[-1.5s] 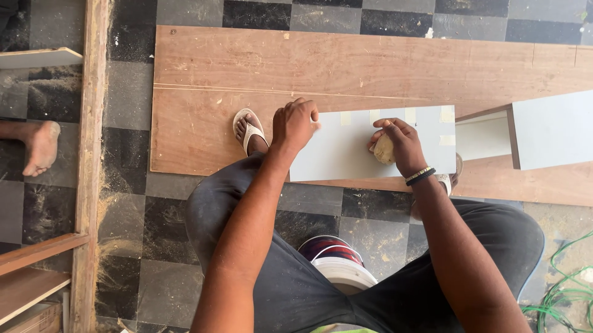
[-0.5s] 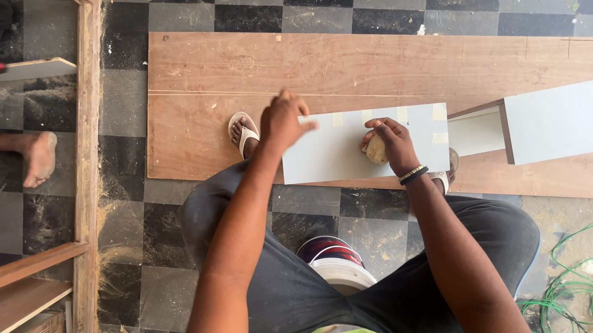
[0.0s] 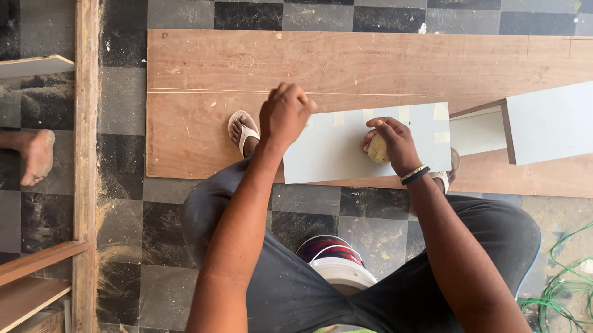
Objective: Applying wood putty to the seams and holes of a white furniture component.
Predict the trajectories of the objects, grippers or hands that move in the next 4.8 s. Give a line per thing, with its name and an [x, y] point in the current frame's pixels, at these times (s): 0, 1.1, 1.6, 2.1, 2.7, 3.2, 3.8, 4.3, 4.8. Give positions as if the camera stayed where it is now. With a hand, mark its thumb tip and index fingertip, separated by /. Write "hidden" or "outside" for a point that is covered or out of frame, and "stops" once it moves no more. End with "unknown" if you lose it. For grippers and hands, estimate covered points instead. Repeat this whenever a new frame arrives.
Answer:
crumpled masking tape ball: [378, 148] [377, 149] [378, 148] [374, 150] [381, 144] [339, 105] [312, 91] [311, 93] [318, 93]
masking tape strip: hidden hidden [307, 112] [284, 90] hidden hidden hidden hidden hidden
left hand: [309, 100]/[300, 100] [308, 103]/[300, 106] [312, 122]/[302, 112] [289, 88]/[287, 90] [379, 136]/[373, 131] [354, 104]/[338, 96] [328, 85]/[307, 77] [328, 87]/[308, 81] [336, 87]/[322, 79]
right hand: [379, 121]/[369, 126] [376, 122]/[366, 127] [379, 121]/[369, 126] [375, 125]/[366, 129] [405, 110]/[373, 119] [373, 115]/[352, 115] [343, 124]/[353, 107] [350, 119]/[358, 107] [341, 128]/[344, 123]

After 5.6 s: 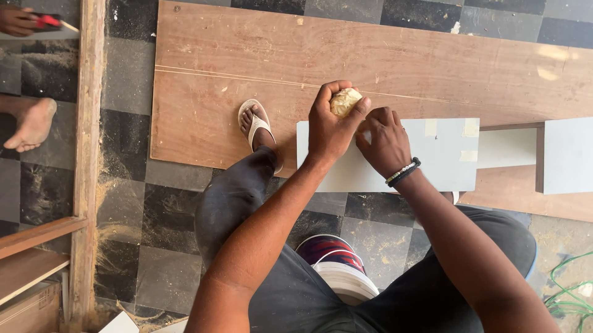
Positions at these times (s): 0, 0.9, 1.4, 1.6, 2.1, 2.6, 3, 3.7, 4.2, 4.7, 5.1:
crumpled masking tape ball: [345, 102] [347, 106] [349, 107] [350, 110] [352, 118] [346, 114] [347, 116] stops
masking tape strip: hidden [373, 115] [390, 93] [398, 85] [371, 111] hidden hidden hidden hidden hidden hidden
left hand: [367, 99]/[351, 87] [369, 103]/[351, 88] [372, 106]/[357, 94] [372, 107]/[360, 97] [365, 108]/[365, 102] [358, 102]/[355, 97] [358, 102]/[355, 98] [360, 102]/[356, 99] [361, 104]/[357, 100] [364, 106]/[358, 102] [365, 107]/[361, 104]
right hand: [360, 135]/[363, 130] [379, 119]/[382, 112] [376, 112]/[378, 114] [410, 83]/[409, 85] [390, 115]/[377, 111] [386, 137]/[393, 118] [388, 134]/[393, 120] [385, 142]/[391, 131] [389, 132]/[392, 126] [389, 131]/[392, 128] [388, 129]/[394, 121]

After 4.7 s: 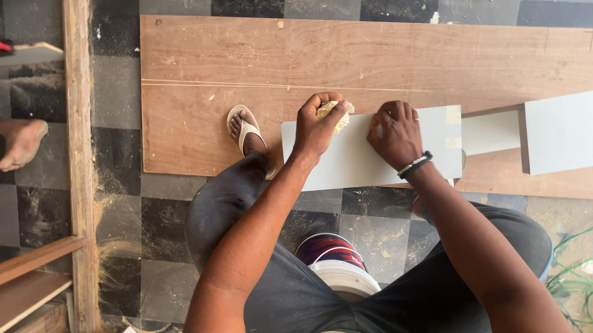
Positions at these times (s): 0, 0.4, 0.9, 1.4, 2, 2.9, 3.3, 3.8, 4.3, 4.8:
crumpled masking tape ball: [333, 115] [334, 117] [335, 117] [339, 122] [342, 135] [349, 120] [345, 121] [350, 123] [372, 125] [374, 129]
masking tape strip: hidden hidden [379, 119] [375, 116] [355, 130] hidden hidden hidden hidden hidden
left hand: [346, 103]/[341, 100] [348, 105]/[344, 102] [349, 106]/[344, 104] [351, 107]/[348, 109] [356, 111]/[345, 104] [367, 118]/[352, 113] [366, 120]/[348, 110] [373, 124]/[353, 113] [397, 127]/[376, 114] [397, 135]/[375, 121]
right hand: [376, 125]/[378, 123] [375, 124]/[379, 115] [385, 125]/[390, 116] [382, 114]/[383, 113] [358, 134]/[358, 127] [405, 130]/[416, 105] [409, 125]/[417, 107] [410, 120]/[417, 104] [410, 116]/[418, 99] [410, 114]/[412, 106]

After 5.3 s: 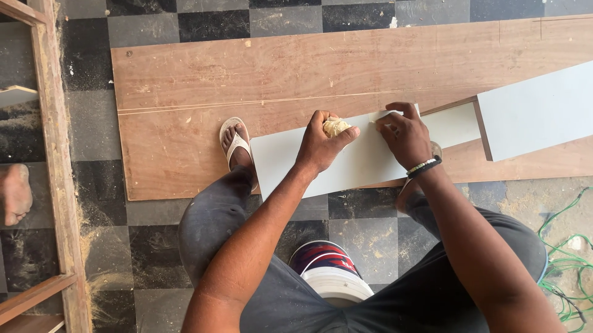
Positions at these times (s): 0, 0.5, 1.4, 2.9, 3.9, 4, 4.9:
crumpled masking tape ball: [336, 129] [335, 131] [344, 132] [342, 136] [352, 146] [352, 145] [356, 150]
masking tape strip: [378, 117] [367, 117] [345, 115] hidden hidden hidden hidden
left hand: [357, 130]/[339, 122] [356, 134]/[337, 123] [362, 135]/[340, 116] [363, 137]/[352, 132] [371, 155]/[356, 139] [371, 155]/[356, 138] [371, 159]/[357, 140]
right hand: [380, 127]/[381, 123] [386, 104]/[388, 103] [370, 118]/[364, 115] [410, 115]/[416, 108] [410, 114]/[417, 117] [409, 112]/[418, 117] [411, 119]/[415, 113]

